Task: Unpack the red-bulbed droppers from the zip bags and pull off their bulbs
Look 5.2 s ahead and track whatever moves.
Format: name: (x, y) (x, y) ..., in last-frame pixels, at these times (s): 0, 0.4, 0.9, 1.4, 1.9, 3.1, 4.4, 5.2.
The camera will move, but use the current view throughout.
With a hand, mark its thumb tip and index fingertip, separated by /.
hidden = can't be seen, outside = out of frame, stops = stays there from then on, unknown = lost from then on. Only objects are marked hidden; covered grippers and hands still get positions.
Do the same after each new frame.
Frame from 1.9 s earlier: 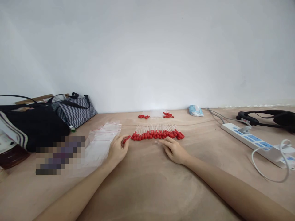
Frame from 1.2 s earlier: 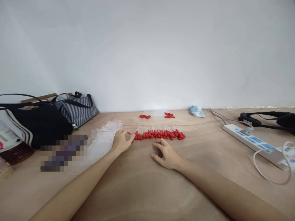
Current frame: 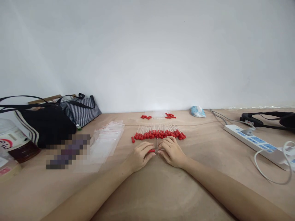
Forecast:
red rubber bulb: (152, 151) (151, 153) (141, 147) (130, 140) hidden hidden (133, 140) (133, 140)
clear glass dropper tube: (159, 151) (158, 152) (162, 144) (159, 140) (150, 148) (152, 147) stops
red rubber bulb: hidden hidden hidden hidden hidden hidden (154, 155) (138, 142)
clear glass dropper tube: hidden hidden hidden hidden hidden hidden (160, 155) (162, 143)
left hand: (153, 153)/(155, 150) (151, 154)/(154, 154) (140, 146)/(144, 145) (132, 141)/(129, 138) (133, 140)/(130, 137) (147, 140)/(146, 138) (154, 155)/(157, 155) (137, 145)/(141, 140)
right hand: (159, 151)/(159, 151) (159, 154)/(155, 154) (165, 148)/(160, 147) (163, 147)/(158, 145) (155, 156)/(154, 142) (158, 153)/(154, 144) (160, 156)/(157, 156) (168, 147)/(162, 145)

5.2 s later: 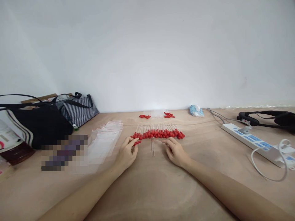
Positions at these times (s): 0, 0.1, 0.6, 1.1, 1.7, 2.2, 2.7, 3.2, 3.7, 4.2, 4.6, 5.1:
clear glass dropper tube: (161, 142) (160, 140) (155, 146) (155, 148) (155, 148) hidden hidden hidden hidden hidden hidden hidden
red rubber bulb: hidden hidden hidden hidden (141, 140) (153, 153) (153, 156) (151, 155) (145, 144) stops
clear glass dropper tube: hidden hidden hidden hidden (147, 132) (161, 151) (160, 155) (160, 154) (160, 141) (156, 148) (157, 150) hidden
red rubber bulb: hidden hidden hidden hidden hidden hidden hidden hidden hidden hidden (145, 146) (152, 154)
clear glass dropper tube: hidden hidden hidden hidden hidden hidden hidden hidden hidden hidden (158, 144) (160, 154)
left hand: (136, 145)/(140, 140) (135, 145)/(137, 141) (140, 146)/(138, 145) (145, 141)/(145, 135) (140, 144)/(142, 140) (152, 157)/(155, 150) (152, 156)/(154, 158) (148, 154)/(151, 156) (145, 146)/(147, 144) (145, 133)/(141, 135) (143, 145)/(142, 146) (154, 157)/(155, 152)
right hand: (167, 147)/(161, 145) (166, 146)/(161, 145) (154, 154)/(154, 149) (163, 151)/(161, 149) (166, 149)/(164, 135) (161, 154)/(158, 153) (161, 157)/(158, 157) (164, 155)/(161, 155) (166, 145)/(160, 144) (157, 147)/(156, 150) (166, 149)/(165, 136) (160, 155)/(160, 153)

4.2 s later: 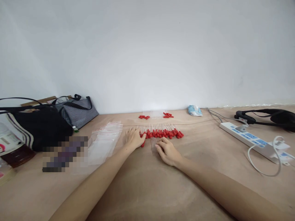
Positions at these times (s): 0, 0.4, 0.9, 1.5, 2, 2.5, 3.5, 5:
red rubber bulb: hidden (145, 145) (152, 153) (153, 156) (143, 146) (149, 142) stops
clear glass dropper tube: hidden (157, 144) (159, 153) (160, 156) (163, 144) (157, 147) hidden hidden
red rubber bulb: hidden hidden hidden hidden hidden hidden (148, 150) (128, 142)
clear glass dropper tube: hidden hidden hidden hidden hidden hidden (157, 147) (163, 141)
left hand: (144, 134)/(141, 136) (143, 145)/(142, 146) (154, 156)/(155, 151) (152, 157)/(154, 158) (141, 149)/(146, 144) (151, 142)/(148, 143) (144, 149)/(144, 151) (131, 142)/(132, 138)
right hand: (157, 146)/(156, 149) (165, 148)/(164, 136) (160, 154)/(159, 153) (160, 155)/(161, 157) (168, 147)/(163, 145) (160, 145)/(159, 148) (161, 151)/(158, 142) (169, 146)/(161, 142)

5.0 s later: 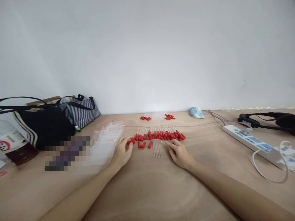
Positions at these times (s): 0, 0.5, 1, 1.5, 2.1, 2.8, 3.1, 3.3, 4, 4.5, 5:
clear glass dropper tube: (165, 143) (160, 149) (161, 149) hidden hidden hidden hidden hidden hidden hidden hidden
red rubber bulb: hidden hidden hidden (152, 153) (154, 156) (142, 147) (128, 139) (128, 140) (128, 142) stops
clear glass dropper tube: hidden hidden hidden (159, 152) (161, 156) (167, 145) (165, 143) (161, 149) (162, 149) hidden hidden
left hand: (132, 143)/(134, 139) (135, 139)/(133, 139) (136, 133)/(134, 138) (150, 155)/(149, 156) (152, 156)/(154, 156) (142, 148)/(145, 149) (128, 140)/(125, 138) (130, 141)/(127, 142) (137, 133)/(134, 138) (151, 153)/(149, 155) (153, 156)/(156, 152)
right hand: (171, 148)/(163, 143) (161, 148)/(160, 149) (164, 146)/(164, 149) (161, 156)/(158, 147) (161, 156)/(159, 156) (169, 146)/(166, 145) (169, 146)/(166, 145) (164, 148)/(163, 148) (168, 143)/(168, 147) (162, 155)/(158, 148) (163, 155)/(156, 154)

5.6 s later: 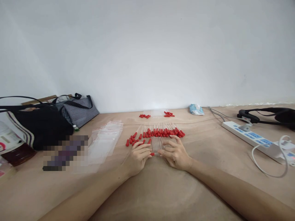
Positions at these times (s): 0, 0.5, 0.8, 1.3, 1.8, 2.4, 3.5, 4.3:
red rubber bulb: (152, 154) (130, 138) (126, 141) hidden hidden (125, 142) hidden hidden
clear glass dropper tube: (159, 154) (166, 139) (166, 143) (164, 147) hidden hidden hidden hidden
red rubber bulb: (135, 135) (135, 135) (135, 135) (135, 135) (140, 140) (151, 152) (127, 140) hidden
clear glass dropper tube: (140, 128) (140, 128) (140, 128) (140, 128) (150, 136) (158, 152) (167, 143) (167, 147)
left hand: (150, 155)/(153, 157) (130, 141)/(132, 136) (129, 139)/(126, 136) (133, 135)/(129, 136) (141, 140)/(141, 140) (151, 154)/(152, 154) (133, 141)/(130, 137) (142, 133)/(136, 137)
right hand: (162, 155)/(155, 154) (171, 143)/(164, 140) (171, 143)/(168, 144) (171, 137)/(171, 146) (166, 144)/(165, 133) (162, 153)/(156, 151) (169, 143)/(166, 144) (172, 139)/(169, 139)

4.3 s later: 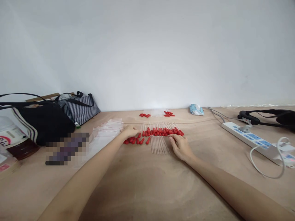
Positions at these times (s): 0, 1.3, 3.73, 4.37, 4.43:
red rubber bulb: (139, 135) (149, 151) hidden hidden hidden
clear glass dropper tube: (142, 128) (156, 151) hidden hidden hidden
red rubber bulb: hidden hidden (135, 127) (149, 152) (149, 153)
clear glass dropper tube: hidden hidden (139, 117) (157, 152) (157, 152)
left hand: (142, 132)/(136, 135) (150, 153)/(152, 151) (136, 128)/(136, 129) (151, 154)/(152, 152) (151, 155)/(153, 150)
right hand: (171, 138)/(168, 138) (160, 152)/(156, 151) (170, 141)/(168, 139) (158, 152)/(155, 151) (158, 153)/(155, 151)

